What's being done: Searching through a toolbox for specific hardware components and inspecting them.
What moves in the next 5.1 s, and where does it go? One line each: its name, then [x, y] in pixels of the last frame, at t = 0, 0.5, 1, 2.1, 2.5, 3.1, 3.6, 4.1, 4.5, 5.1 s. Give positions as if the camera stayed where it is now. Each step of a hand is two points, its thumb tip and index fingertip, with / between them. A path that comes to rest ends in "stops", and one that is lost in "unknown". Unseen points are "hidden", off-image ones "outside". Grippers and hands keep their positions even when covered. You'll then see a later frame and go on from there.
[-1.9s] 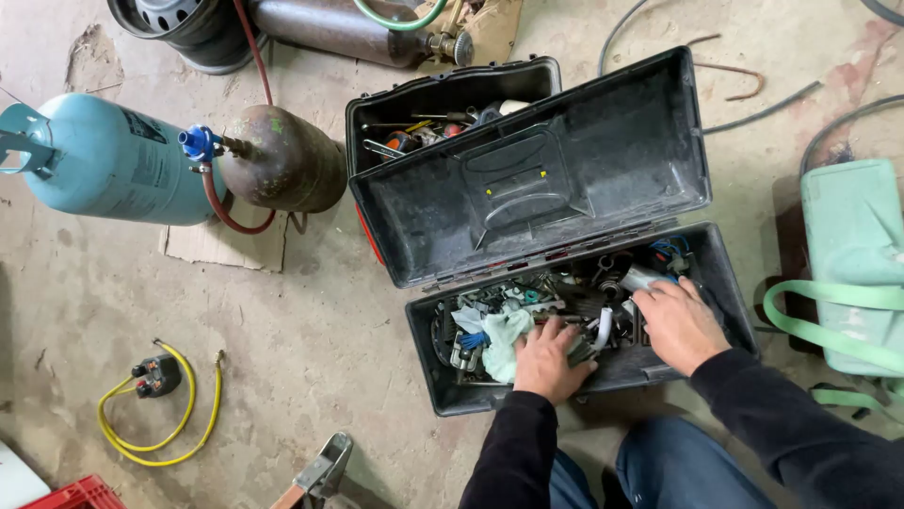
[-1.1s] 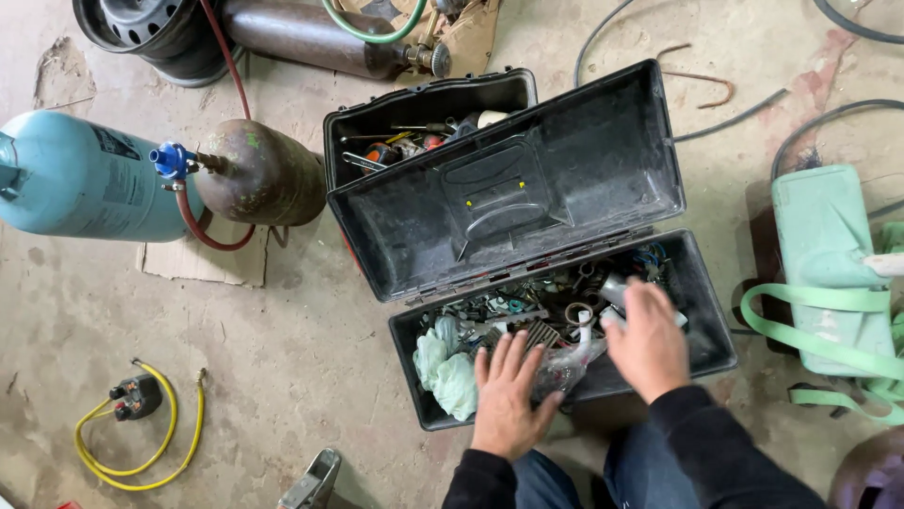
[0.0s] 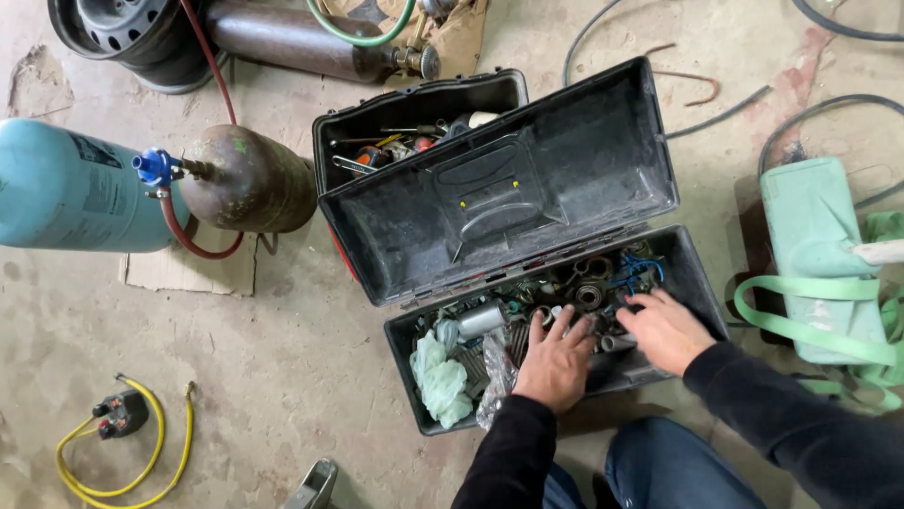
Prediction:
white curved tube: hidden hidden hidden [499, 333] [515, 343] stops
clear plastic parts bag: [494, 379] hidden hidden [461, 394] [467, 395] [427, 413] [436, 393] stops
finned metal regulator with red wire: [517, 342] hidden hidden hidden hidden [495, 357] stops
handful of small metal bolts: hidden hidden hidden hidden hidden hidden [463, 370] [452, 371] [565, 381] [510, 402]
left hand: [587, 359]/[591, 332] [516, 374]/[508, 366] [511, 382]/[502, 373] [520, 370]/[517, 362] [525, 350]/[537, 352] [476, 372]/[471, 364] [464, 374]/[467, 352] [455, 372]/[450, 355] [553, 378]/[559, 372] [478, 375]/[520, 372]
right hand: [644, 343]/[625, 319] [607, 346]/[586, 336] [629, 288]/[622, 279] [633, 362]/[645, 315] [618, 354]/[608, 332] [612, 347]/[599, 320] [605, 335]/[593, 327] [606, 332]/[601, 315] [575, 397]/[575, 360] [561, 332]/[574, 320]

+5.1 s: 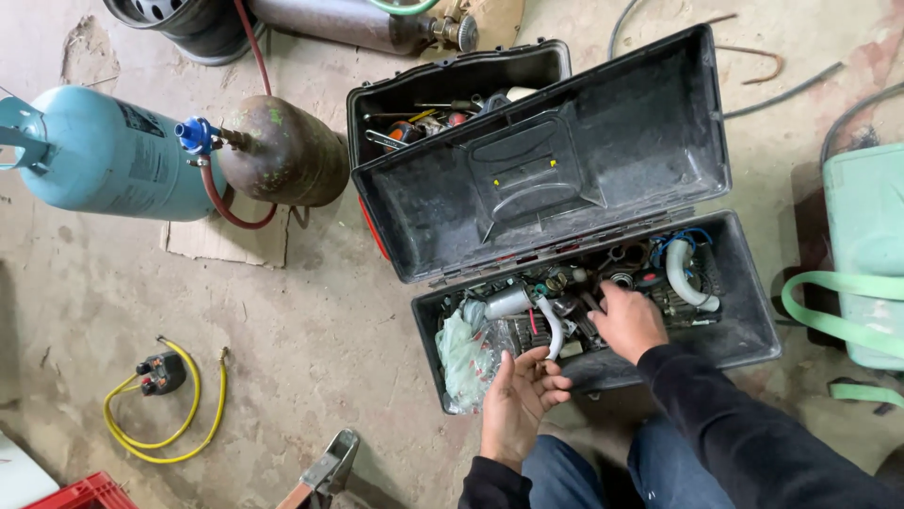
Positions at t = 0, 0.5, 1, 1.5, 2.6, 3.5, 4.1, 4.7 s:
clear plastic parts bag: [477, 368] [477, 368] [477, 368] [477, 368] [459, 344] [452, 353] [458, 347] [463, 347]
handful of small metal bolts: [534, 379] [515, 365] [508, 373] [540, 370] hidden hidden hidden hidden
left hand: [503, 350]/[546, 350] [524, 358]/[520, 358] [518, 362]/[509, 356] [538, 348]/[551, 348] [503, 338]/[495, 360] [504, 337]/[498, 359] [505, 334]/[499, 354] [505, 335]/[495, 352]
right hand: [590, 313]/[604, 302] [541, 382]/[535, 352] [642, 307]/[627, 290] [609, 317]/[617, 304] [628, 315]/[620, 306] [591, 313]/[579, 282] [557, 373]/[542, 335] [602, 347]/[571, 335]

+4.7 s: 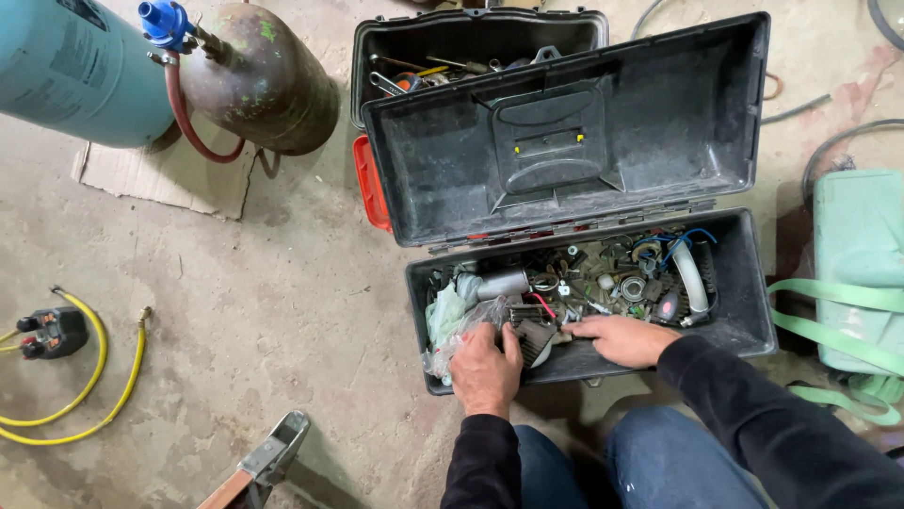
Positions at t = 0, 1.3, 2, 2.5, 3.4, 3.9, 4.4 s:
left hand: [507, 324]/[493, 342] [504, 325]/[494, 344] [517, 312]/[523, 329] [509, 343]/[512, 332] [514, 332]/[510, 302] [501, 335]/[519, 326] [491, 320]/[524, 318]
right hand: [599, 343]/[564, 330] [602, 295]/[581, 274] [595, 314]/[594, 308] [585, 315]/[588, 297] [577, 303]/[570, 277] [581, 310]/[582, 278] [613, 306]/[605, 277]

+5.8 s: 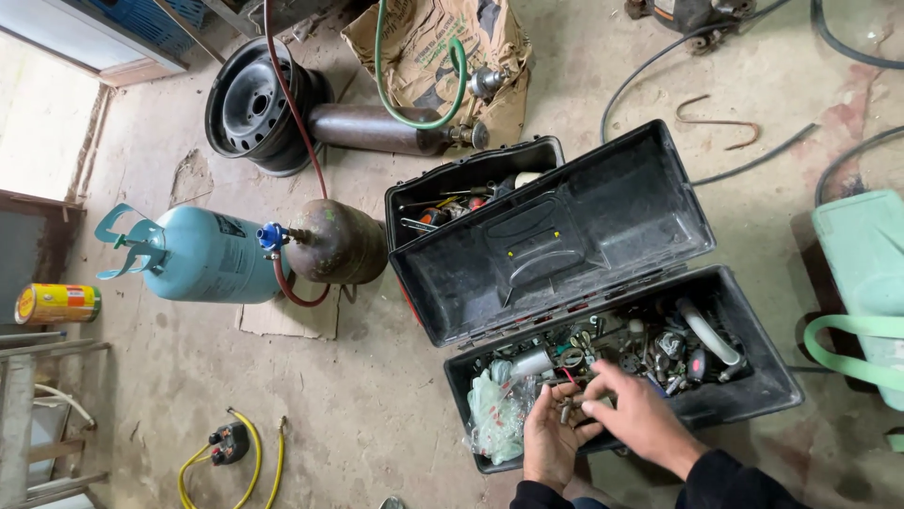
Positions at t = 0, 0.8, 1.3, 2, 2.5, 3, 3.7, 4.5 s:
silver cylindrical capacitor: [530, 365] [530, 365] [530, 365] [551, 375] [666, 325] [675, 312] stops
clear plastic parts bag: [506, 421] [511, 407] [500, 413] [501, 415] [504, 419] [488, 401] [483, 403] [489, 408]
handful of small metal bolts: [569, 410] [531, 430] [507, 450] [512, 451] [494, 452] [487, 448] stops
left hand: [542, 389]/[571, 390] [513, 405]/[531, 410] [491, 425]/[506, 435] [493, 423]/[507, 434] [475, 433]/[491, 429] [466, 429]/[478, 426] [466, 429]/[478, 422] [469, 431]/[474, 418]
right hand: [588, 404]/[586, 366] [616, 371]/[624, 341] [695, 338]/[710, 326] [561, 400]/[555, 365] [660, 358]/[673, 323] [617, 378]/[613, 350] [630, 387]/[598, 373] [627, 402]/[593, 383]

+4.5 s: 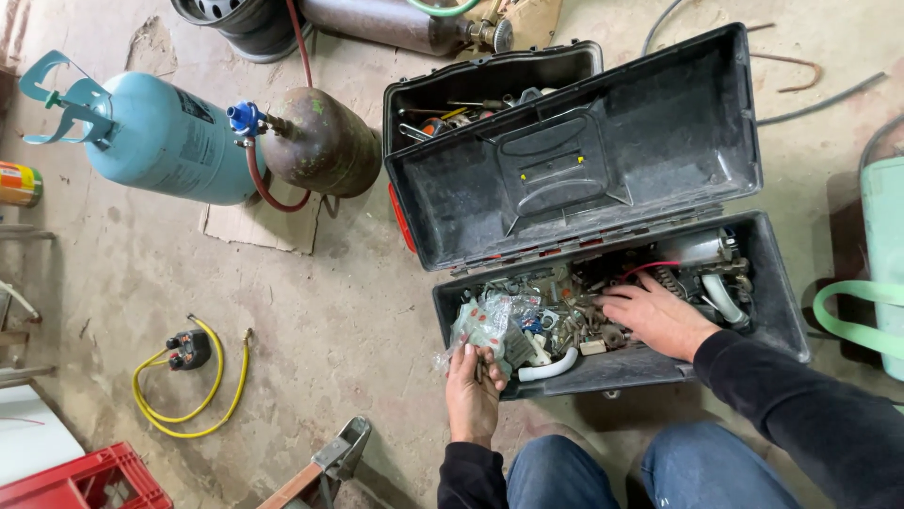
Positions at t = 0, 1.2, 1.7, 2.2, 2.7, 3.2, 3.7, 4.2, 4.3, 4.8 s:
pale green plastic bag: [483, 325] [483, 325] [483, 325] [539, 335] [629, 320] [610, 292] [608, 282] [579, 272] stops
white curved tube: [552, 369] [552, 369] [552, 369] [558, 359] [593, 323] [587, 317] [578, 308] stops
clear plastic parts bag: [496, 325] [498, 325] [584, 323] [549, 296] [561, 276] [574, 258] [574, 258] [695, 229] [662, 258] [662, 258]
handful of small metal bolts: [482, 368] hidden hidden hidden hidden hidden hidden hidden [454, 383] [457, 379]
blue wire bundle: [515, 322] [515, 322] [515, 322] [515, 322] [515, 322] [534, 308] [551, 294] [568, 287] stops
left hand: [466, 349]/[472, 337] [549, 367]/[553, 356] [489, 361]/[486, 357] [613, 381]/[609, 382] [427, 351]/[429, 368] [459, 353]/[455, 381] [461, 358]/[456, 386] [435, 369]/[449, 374] [432, 364]/[454, 358] [435, 359]/[458, 359]
right hand: [632, 333]/[600, 312] [528, 348]/[522, 301] [634, 323]/[626, 318] [522, 339]/[507, 299] [629, 306]/[607, 302] [545, 333]/[536, 311] [615, 302]/[609, 295] [692, 268]/[697, 251] [618, 286]/[618, 259] [558, 316]/[538, 311]

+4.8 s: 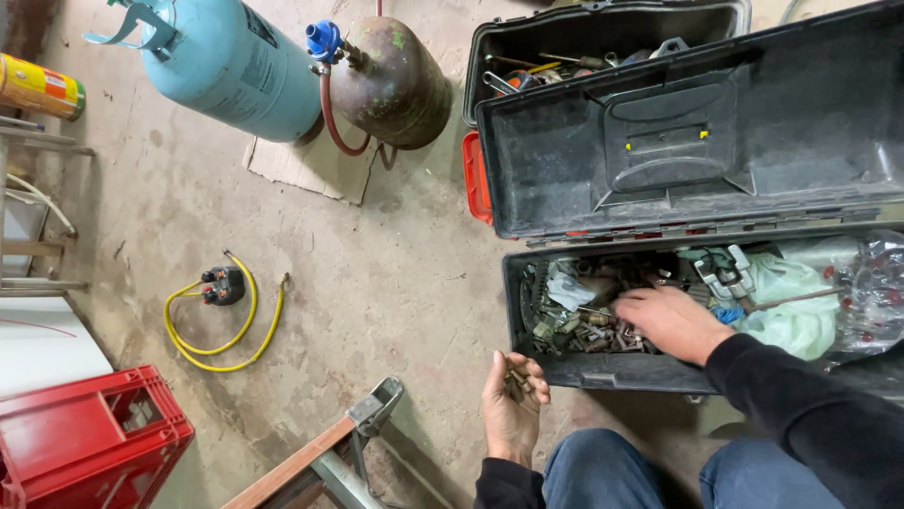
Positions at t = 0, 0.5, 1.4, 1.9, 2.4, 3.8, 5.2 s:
handful of small metal bolts: [517, 382] [524, 384] [562, 361] [547, 365] [533, 368] [523, 375] [517, 380]
crumpled white scrap: [568, 287] [568, 287] [568, 287] [568, 287] [568, 287] [650, 280] [672, 302]
left hand: [493, 356]/[521, 360] [486, 356]/[530, 358] [526, 334]/[564, 340] [503, 349]/[545, 334] [496, 351]/[532, 338] [511, 351]/[523, 338] [490, 362]/[519, 348]
right hand: [638, 325]/[614, 315] [619, 355]/[594, 337] [591, 344]/[588, 319] [622, 318]/[603, 300] [641, 324]/[654, 300] [669, 321]/[661, 316] [563, 332]/[563, 336]

